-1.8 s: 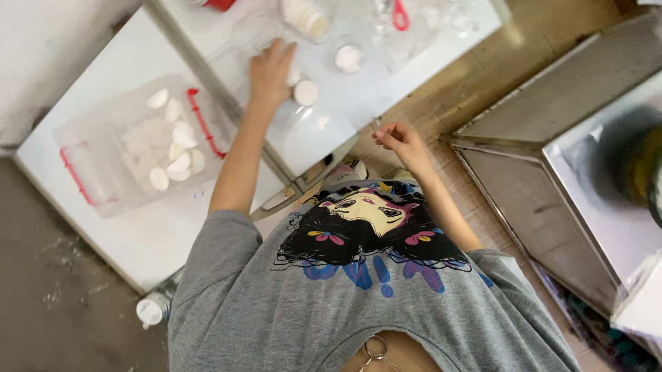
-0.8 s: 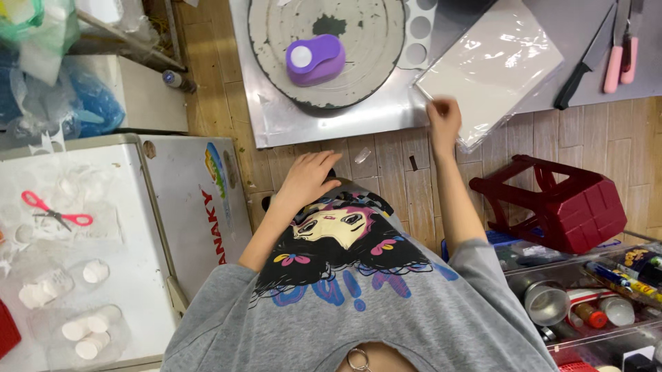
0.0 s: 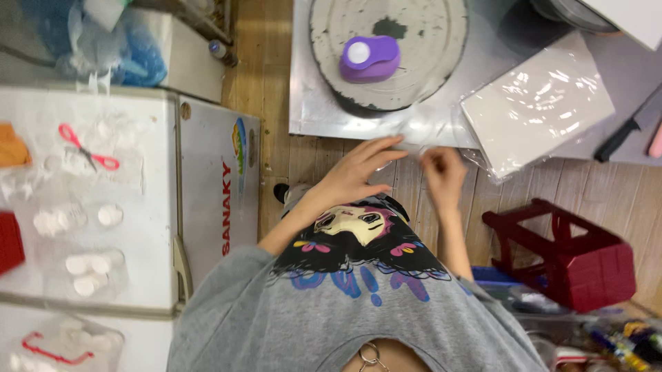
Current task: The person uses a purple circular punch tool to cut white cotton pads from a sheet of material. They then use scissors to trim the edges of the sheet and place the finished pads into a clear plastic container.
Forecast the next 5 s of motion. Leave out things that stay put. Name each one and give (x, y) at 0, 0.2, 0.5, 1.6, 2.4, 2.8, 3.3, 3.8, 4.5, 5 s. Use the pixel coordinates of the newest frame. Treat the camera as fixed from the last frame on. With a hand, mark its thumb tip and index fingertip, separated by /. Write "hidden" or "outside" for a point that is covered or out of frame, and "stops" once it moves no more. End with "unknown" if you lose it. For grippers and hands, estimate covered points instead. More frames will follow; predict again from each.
purple circle punch: (369, 58) (369, 58) (369, 58) (369, 58) (369, 58) (369, 58) (369, 58) (369, 58) (501, 37) (515, 26)
white sheet offcut with punched holes: (419, 136) (385, 164) (291, 145) (92, 144) stops
small white sheet scrap: hidden hidden outside outside (341, 8) (210, 74) (55, 166) hidden hidden hidden
left hand: (383, 192)/(399, 153) (382, 195)/(397, 145) (277, 167)/(276, 153) (218, 172)/(215, 148) (279, 78)/(279, 78) (221, 85)/(216, 76) (79, 155)/(68, 157) (190, 100)/(162, 72) (399, 49)/(401, 20) outside
right hand: (426, 153)/(430, 154) (388, 176)/(389, 175) (298, 163)/(293, 155) (363, 37)/(362, 26) (343, 13)/(345, 0) (219, 66)/(214, 55) (171, 154)/(153, 137) (309, 77)/(310, 49) (500, 29)/(527, 9) outside/(647, 48)

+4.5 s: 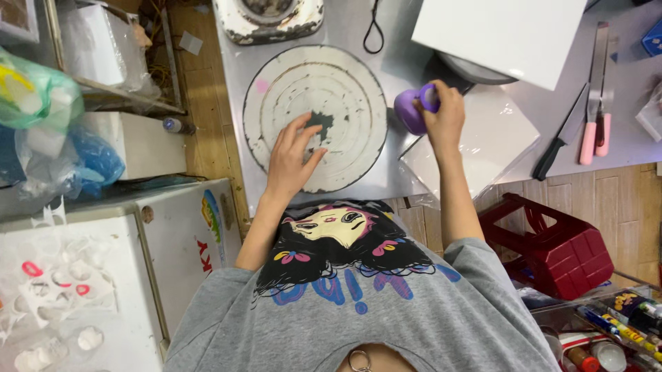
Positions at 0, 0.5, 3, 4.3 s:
white square board: (502, 31) (502, 31) (337, 125) (283, 143)
left hand: (324, 151)/(318, 129) (401, 49)/(392, 25) (240, 104)/(241, 98) (239, 323)/(234, 318)
right hand: (413, 101)/(431, 83) (577, 82)/(547, 80) (427, 88)/(419, 91) (281, 310)/(279, 299)

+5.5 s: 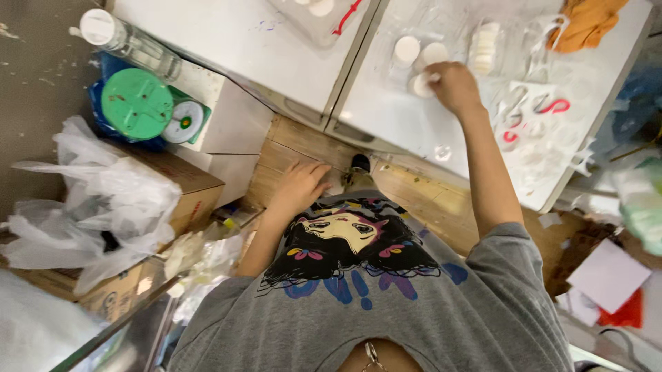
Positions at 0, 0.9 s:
left hand: (328, 187)/(326, 168) (289, 262)/(271, 256)
right hand: (430, 83)/(427, 70) (290, 226)/(266, 253)

